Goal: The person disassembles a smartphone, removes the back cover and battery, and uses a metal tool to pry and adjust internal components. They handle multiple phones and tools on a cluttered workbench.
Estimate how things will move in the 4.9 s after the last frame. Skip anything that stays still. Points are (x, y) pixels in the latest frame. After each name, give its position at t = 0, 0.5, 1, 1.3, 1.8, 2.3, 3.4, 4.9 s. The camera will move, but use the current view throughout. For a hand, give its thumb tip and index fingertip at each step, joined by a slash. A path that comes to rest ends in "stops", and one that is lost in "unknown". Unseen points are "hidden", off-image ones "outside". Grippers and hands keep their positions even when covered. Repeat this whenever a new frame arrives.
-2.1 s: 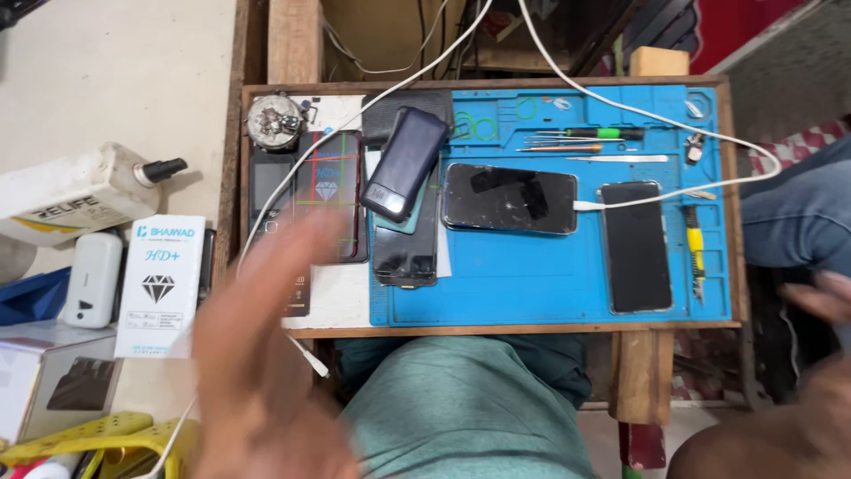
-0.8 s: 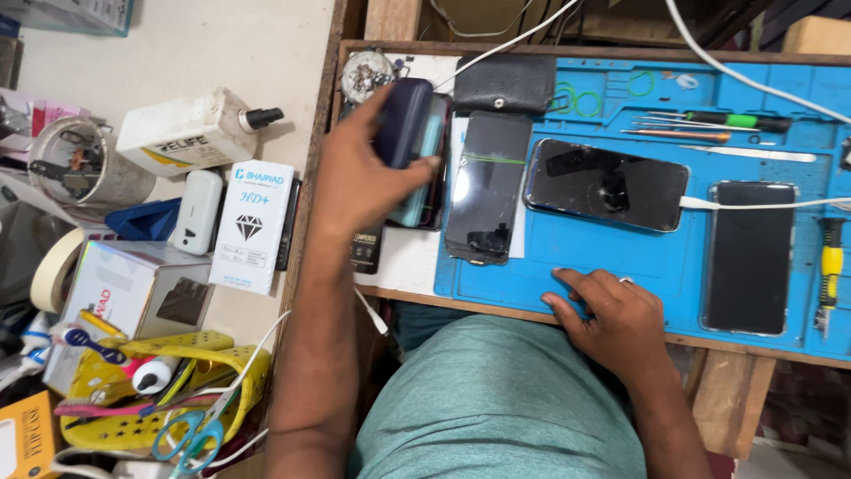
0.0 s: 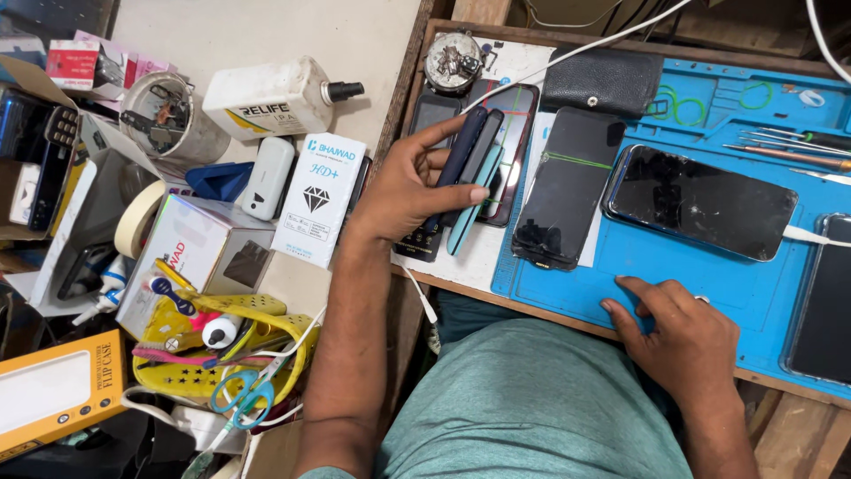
navy power bank stacked with teal phone: (468, 166) (502, 136) (510, 137) (482, 145) stops
blue smartphone with cracked screen: (701, 202) (701, 202) (700, 205) (702, 202) (733, 180) (739, 193) (718, 218) (719, 222)
black smartphone in clear case: (824, 303) (824, 303) (824, 303) (824, 303) (824, 303) (824, 303) outside (839, 285)
left hand: (483, 198)/(471, 116) (510, 170)/(488, 82) (559, 200)/(542, 92) (602, 266)/(613, 182) (573, 241)/(592, 174) (656, 236)/(668, 152) (658, 268)/(705, 179) (663, 279)/(713, 182)
right hand: (606, 305)/(623, 283) (619, 300)/(637, 281) (725, 271)/(772, 179) (750, 273)/(775, 196) (793, 209)/(801, 183) (817, 226)/(836, 207) (756, 334)/outside outside

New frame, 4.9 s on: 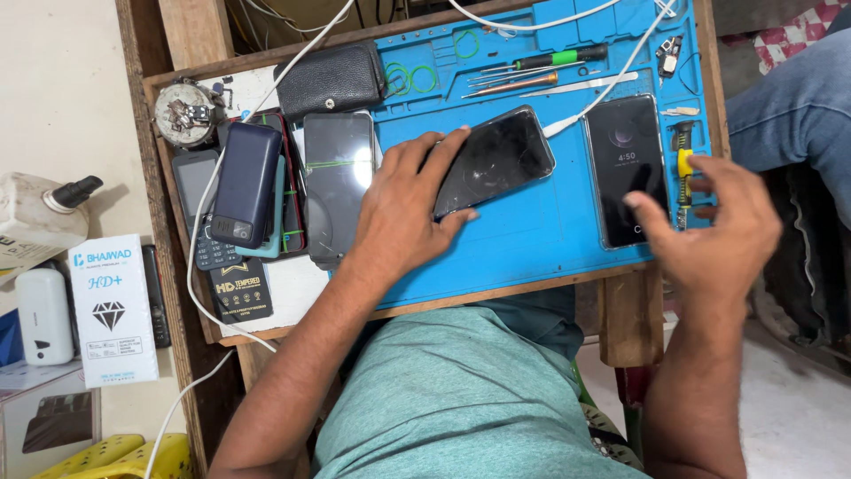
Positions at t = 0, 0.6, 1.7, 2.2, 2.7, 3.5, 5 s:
blue smartphone with cracked screen: (489, 160) (489, 210) (491, 201) (488, 210) (487, 216) (478, 204) (657, 121)
left hand: (478, 225)/(464, 129) (448, 254)/(486, 170) unknown
right hand: (631, 196)/(692, 160) (682, 186)/(704, 164) (501, 237)/(517, 164) (510, 205)/(505, 181) (518, 219)/(515, 189) (501, 249)/(522, 180) (727, 170)/(610, 152)

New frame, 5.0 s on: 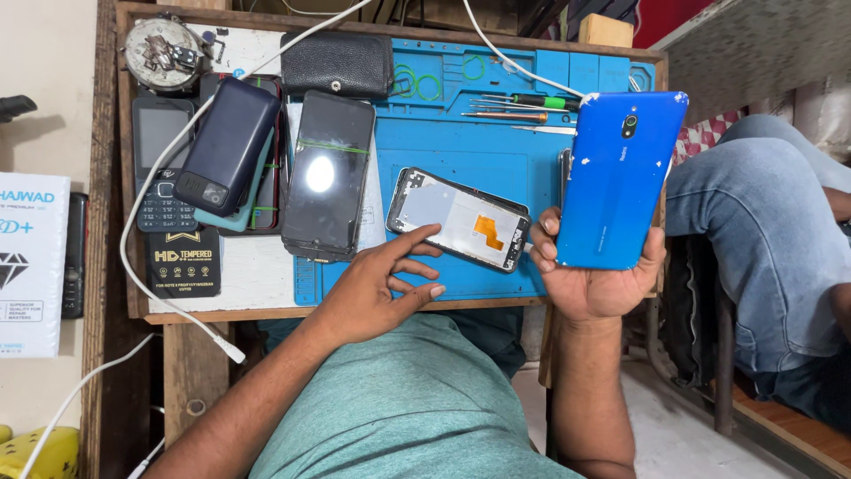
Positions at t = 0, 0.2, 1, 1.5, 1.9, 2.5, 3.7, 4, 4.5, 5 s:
blue smartphone with cracked screen: (620, 180) (613, 187) (474, 217) (460, 221) (688, 174) (685, 180) (678, 181) (544, 201) (500, 206) (538, 201)
silver-backed display panel with orange flex: (459, 220) (459, 220) (459, 220) (459, 220) (645, 178) (641, 191) (629, 198) (537, 204) (468, 206) (486, 204)
dark phone chassis with red rubber band: hidden hidden hidden hidden (456, 213) (459, 229) (430, 237) (428, 238) (422, 232) (421, 228)
left hand: (440, 292)/(440, 225) (439, 293)/(440, 228) (437, 288)/(418, 281) (439, 293)/(411, 294) (450, 304)/(442, 283) (441, 261)/(479, 200) (434, 270)/(470, 253) (414, 304)/(468, 251) (455, 304)/(463, 245) (453, 312)/(462, 241)
right hand: (666, 231)/(578, 198) (662, 236)/(580, 199) (485, 268)/(490, 220) (468, 264)/(476, 207) (665, 239)/(620, 186) (676, 242)/(616, 199) (676, 245)/(607, 199) (532, 252)/(556, 206) (491, 244)/(523, 205) (523, 240)/(554, 205)

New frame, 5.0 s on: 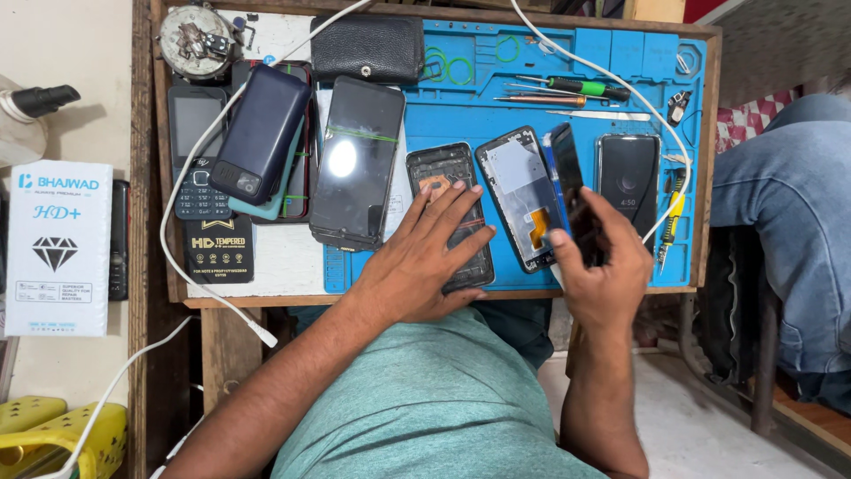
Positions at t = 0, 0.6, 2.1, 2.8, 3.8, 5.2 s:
blue smartphone with cracked screen: (572, 190) (522, 198) (422, 220) (420, 219) (408, 234) (423, 240)
white charging cable: (673, 133) (673, 133) (686, 135) (691, 140) (714, 161) (695, 146)
left hand: (479, 303)/(491, 231) (473, 276)/(467, 239) (399, 237)/(440, 172) (398, 226)/(440, 168) (383, 228)/(434, 178) (393, 256)/(450, 194)
right hand: (554, 231)/(588, 195) (506, 237)/(546, 196) (540, 254)/(556, 244) (537, 242)/(550, 238) (537, 285)/(549, 280) (596, 301)/(605, 291)

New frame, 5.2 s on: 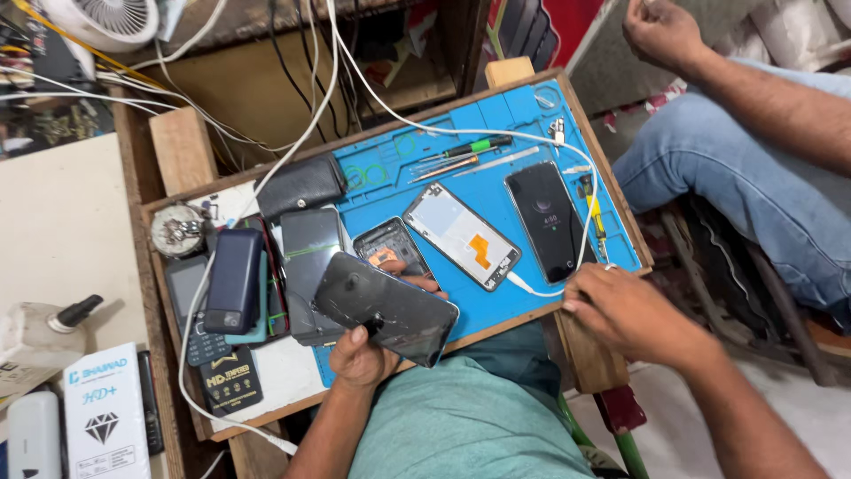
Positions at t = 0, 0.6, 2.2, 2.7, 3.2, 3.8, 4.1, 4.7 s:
blue smartphone with cracked screen: (387, 309) (385, 311) (355, 284) (324, 287) (366, 270) (370, 268) (366, 268) (388, 211)
white charging cable: (578, 152) (577, 154) (616, 161) (574, 177) (548, 181) (536, 184) (539, 184) (542, 165)
left hand: (361, 331)/(400, 264) (360, 334)/(399, 267) (398, 294)/(414, 273) (314, 284)/(328, 240) (342, 259)/(367, 223) (353, 255)/(374, 222) (370, 257)/(377, 226) (392, 219)/(416, 174)
right hand: (570, 306)/(576, 294) (536, 304)/(543, 280) (487, 301)/(487, 284) (446, 307)/(451, 292) (474, 303)/(485, 293) (456, 301)/(466, 294) (460, 306)/(472, 303) (452, 264)/(457, 251)

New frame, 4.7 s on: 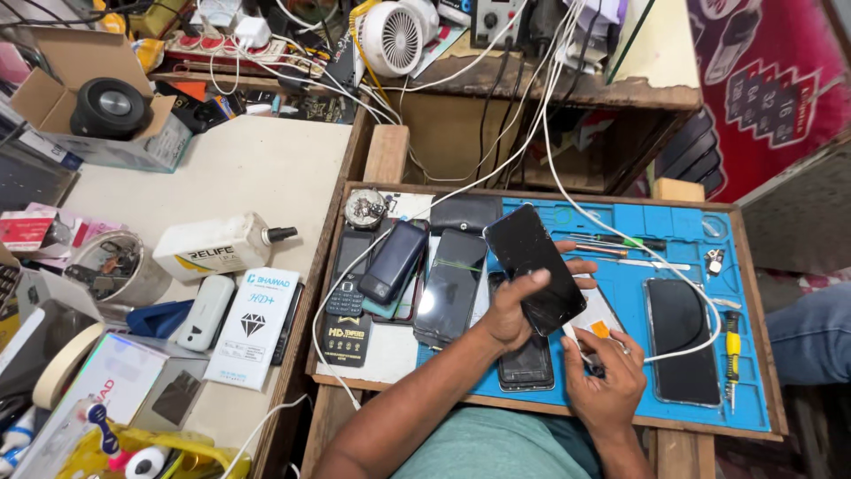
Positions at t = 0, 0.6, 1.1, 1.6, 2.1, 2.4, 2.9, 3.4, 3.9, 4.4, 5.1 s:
blue smartphone with cracked screen: (535, 269) (529, 277) (532, 281) (533, 282) (532, 284) (532, 284) (532, 286) (543, 291) (547, 292) (546, 292) (540, 286)
white charging cable: (697, 289) (692, 298) (693, 297) (694, 300) (693, 300) (693, 301) (685, 306) (667, 303) stops
left hand: (539, 275)/(569, 248) (512, 272)/(570, 254) (512, 278)/(576, 261) (511, 278)/(574, 263) (508, 277)/(573, 266) (507, 276)/(571, 268) (481, 269)/(571, 268) (472, 264)/(578, 279) (476, 267)/(577, 284) (481, 269)/(579, 281) (476, 261)/(577, 282)
right hand: (565, 341)/(575, 331) (551, 342)/(560, 338) (553, 345)/(562, 342) (550, 346)/(561, 345) (548, 348)/(559, 347) (547, 349)/(559, 349) (541, 350)/(556, 353) (536, 365)/(547, 358) stops

